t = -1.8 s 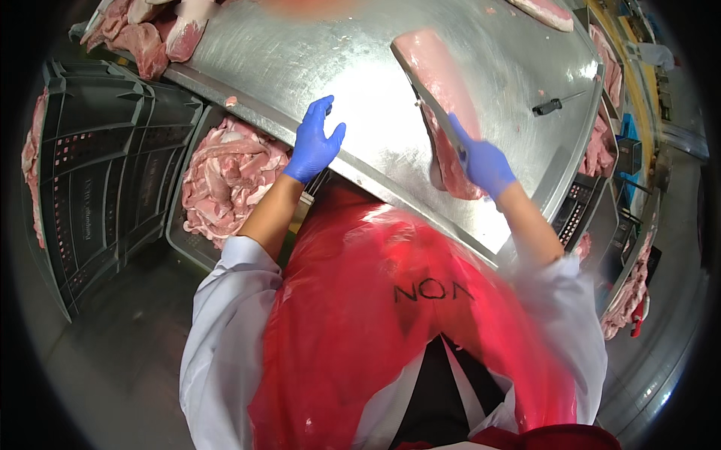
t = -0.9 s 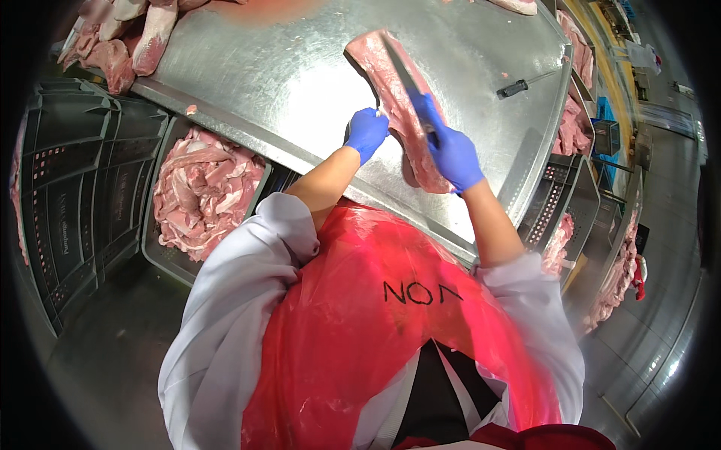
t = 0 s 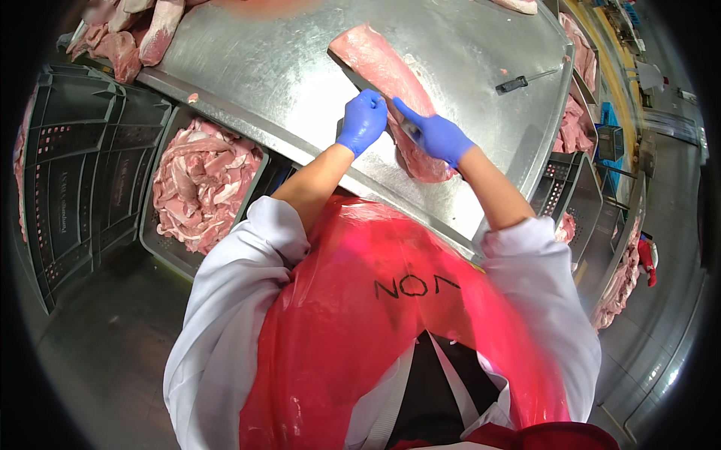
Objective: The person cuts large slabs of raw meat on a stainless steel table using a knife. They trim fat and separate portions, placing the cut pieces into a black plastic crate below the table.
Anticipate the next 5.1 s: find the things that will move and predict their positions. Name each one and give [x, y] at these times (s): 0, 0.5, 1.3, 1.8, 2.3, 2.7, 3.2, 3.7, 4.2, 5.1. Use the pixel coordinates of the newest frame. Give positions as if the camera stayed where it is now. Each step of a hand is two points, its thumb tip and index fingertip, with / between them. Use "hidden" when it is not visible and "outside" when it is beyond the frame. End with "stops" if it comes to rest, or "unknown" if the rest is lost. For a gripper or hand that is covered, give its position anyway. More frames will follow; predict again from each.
large knife with black handle: [394, 116] [427, 146] [471, 206] [486, 206] [482, 250] [484, 235] [480, 224] [484, 223] [488, 163] [445, 136]
long slab of pork loin: [400, 96] [394, 99] [408, 110] [386, 101] [392, 102] [405, 86] [408, 120] [413, 130] [399, 119] [409, 120]
thin pink meat trimming: hidden [388, 120] [327, 130] hidden hidden hidden hidden hidden hidden hidden
left hand: [382, 100]/[381, 103] [387, 93]/[386, 94] [292, 126]/[294, 116] [372, 104]/[395, 81] [412, 90]/[406, 81] [446, 97]/[456, 84] [458, 121]/[473, 112] [467, 141]/[462, 129] [445, 124]/[437, 109] [465, 128]/[464, 112]
right hand: [419, 136]/[398, 102] [453, 164]/[429, 136] [499, 217]/[468, 193] [484, 212]/[499, 177] [470, 269]/[492, 248] [474, 251]/[495, 230] [476, 238]/[491, 218] [480, 237]/[494, 217] [479, 176]/[500, 153] [445, 152]/[450, 117]

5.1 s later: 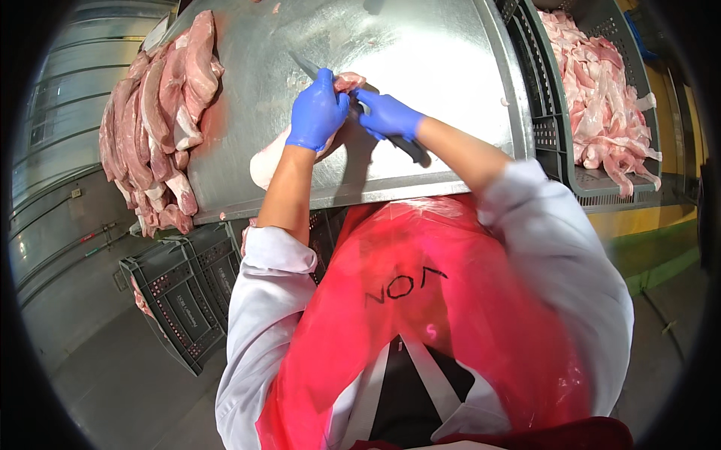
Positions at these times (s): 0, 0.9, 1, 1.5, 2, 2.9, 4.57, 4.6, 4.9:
large knife with black handle: [354, 106] [337, 129] [345, 138] [316, 127] [310, 164] [270, 204] [384, 154] [372, 153] [357, 152]
long slab of pork loin: [304, 133] [300, 125] [300, 130] [306, 115] stops
long strip of fat and meat: hidden [315, 83] [324, 93] [324, 78] [329, 77] [315, 34] [396, 118] stops
small piece of lean meat: hidden hidden hidden hidden hidden hidden [348, 175] [350, 175] [328, 165]
left hand: [343, 90]/[331, 81] [313, 62]/[297, 64] [331, 67]/[314, 67] [321, 54]/[293, 57] [312, 50]/[283, 53] outside/[197, 7] [367, 178]/[366, 171] [368, 178]/[367, 171] [325, 162]/[323, 159]
right hand: [364, 118]/[345, 87] [338, 150]/[336, 131] [337, 144]/[335, 121] [317, 139]/[314, 117] [312, 171]/[304, 157] [283, 210]/[271, 185] [413, 155]/[378, 145] [407, 154]/[371, 146] [395, 147]/[358, 146]

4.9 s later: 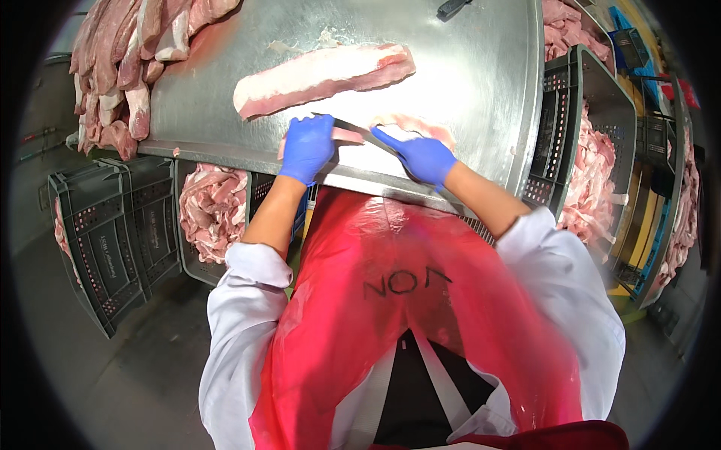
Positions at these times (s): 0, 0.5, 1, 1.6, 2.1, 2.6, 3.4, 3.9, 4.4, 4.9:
large knife with black handle: [367, 136] [465, 149] [510, 179] [470, 153] [414, 66] [399, 87] [465, 72] [408, 95] [397, 87] [370, 61]
long slab of pork loin: [323, 75] [323, 75] [323, 75] [333, 76] [334, 73] [326, 72] [328, 64] [325, 71] [335, 70] [340, 70]
long strip of fat and meat: [412, 124] [412, 124] [441, 105] hidden hidden hidden hidden hidden hidden hidden
left hand: [327, 133]/[326, 128] [285, 152]/[284, 133] [449, 108]/[440, 111] [396, 60]/[380, 52] [372, 43]/[366, 41] [344, 54]/[341, 49] [396, 42]/[379, 41] [386, 41]/[378, 50] [388, 31]/[382, 36] [394, 25]/[391, 28]
right hand: [405, 147]/[372, 131] [474, 171]/[487, 136] [495, 197]/[524, 176] [466, 163]/[489, 137] [408, 73]/[428, 49] [395, 106]/[413, 76] [458, 72]/[488, 56] [412, 111]/[414, 77] [398, 103]/[397, 70] [369, 70]/[374, 42]

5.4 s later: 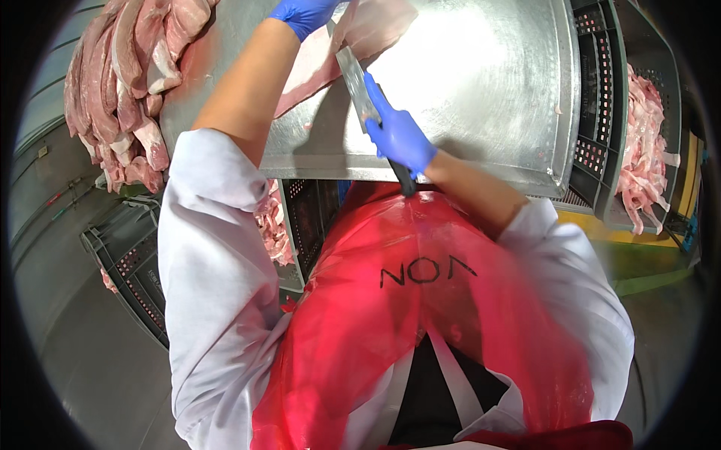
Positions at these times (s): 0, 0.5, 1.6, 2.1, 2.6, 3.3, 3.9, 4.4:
large knife with black handle: [363, 101] [329, 64] [278, 111] [265, 125] [298, 108] [405, 36] [444, 145] [410, 15]
long slab of pork loin: [329, 54] [308, 66] hidden [315, 55] [315, 55] [323, 54] [331, 61] [318, 57]
thin strip of fat: [346, 20] [309, 40] hidden hidden hidden hidden hidden hidden
right hand: [370, 112]/[370, 74] [331, 86]/[337, 51] [284, 126]/[281, 85] [265, 133]/[259, 92] [307, 121]/[292, 74] [406, 56]/[415, 15] [451, 156]/[457, 109] [410, 26]/outside

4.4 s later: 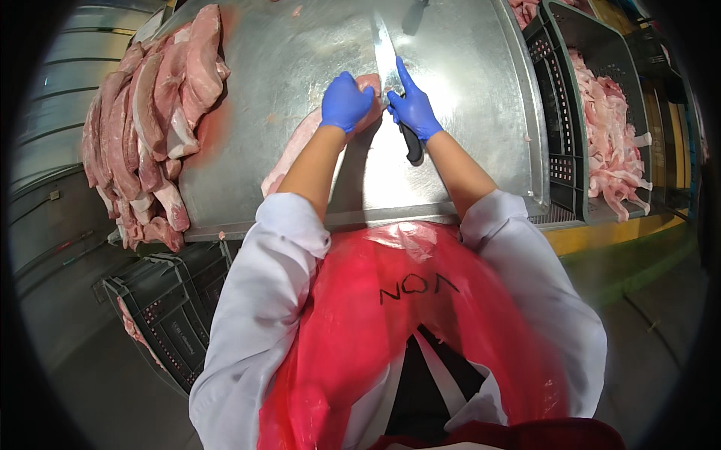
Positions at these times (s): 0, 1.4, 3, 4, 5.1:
large knife with black handle: [391, 84] [349, 123] [313, 179] [272, 186] [369, 100]
long slab of pork loin: [320, 129] [326, 130] [289, 165] [256, 187] [256, 187]
thin strip of fat: hidden [346, 82] [280, 140] [179, 220] hidden
left hand: [362, 86]/[351, 89] [359, 63]/[350, 73] [296, 48]/[299, 67] [68, 195]/[71, 194] [269, 198]/[254, 184]
right hand: [392, 95]/[402, 60] [353, 137]/[354, 106] [319, 192]/[316, 155] [277, 197]/[269, 162] [369, 109]/[368, 76]

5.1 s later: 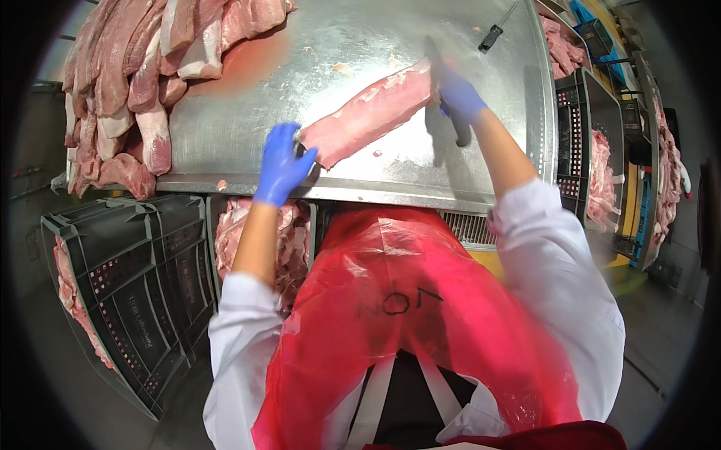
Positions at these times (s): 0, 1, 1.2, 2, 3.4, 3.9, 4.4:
large knife with black handle: [440, 88] [416, 82] [424, 112] [402, 134] [402, 94] [398, 97] [395, 98]
long slab of pork loin: [370, 115] [402, 115] [401, 113] [383, 129] stops
left hand: [313, 149]/[298, 128] [402, 75]/[399, 83] [405, 68]/[401, 76] [434, 39]/[434, 47] [364, 107]/[364, 102] [356, 116]/[348, 114] [370, 104]/[369, 96]
right hand: [443, 95]/[443, 69] [421, 89]/[423, 61] [429, 119]/[426, 89] [408, 142]/[404, 109] [403, 104]/[411, 73] [399, 106]/[406, 74] [395, 105]/[406, 76]

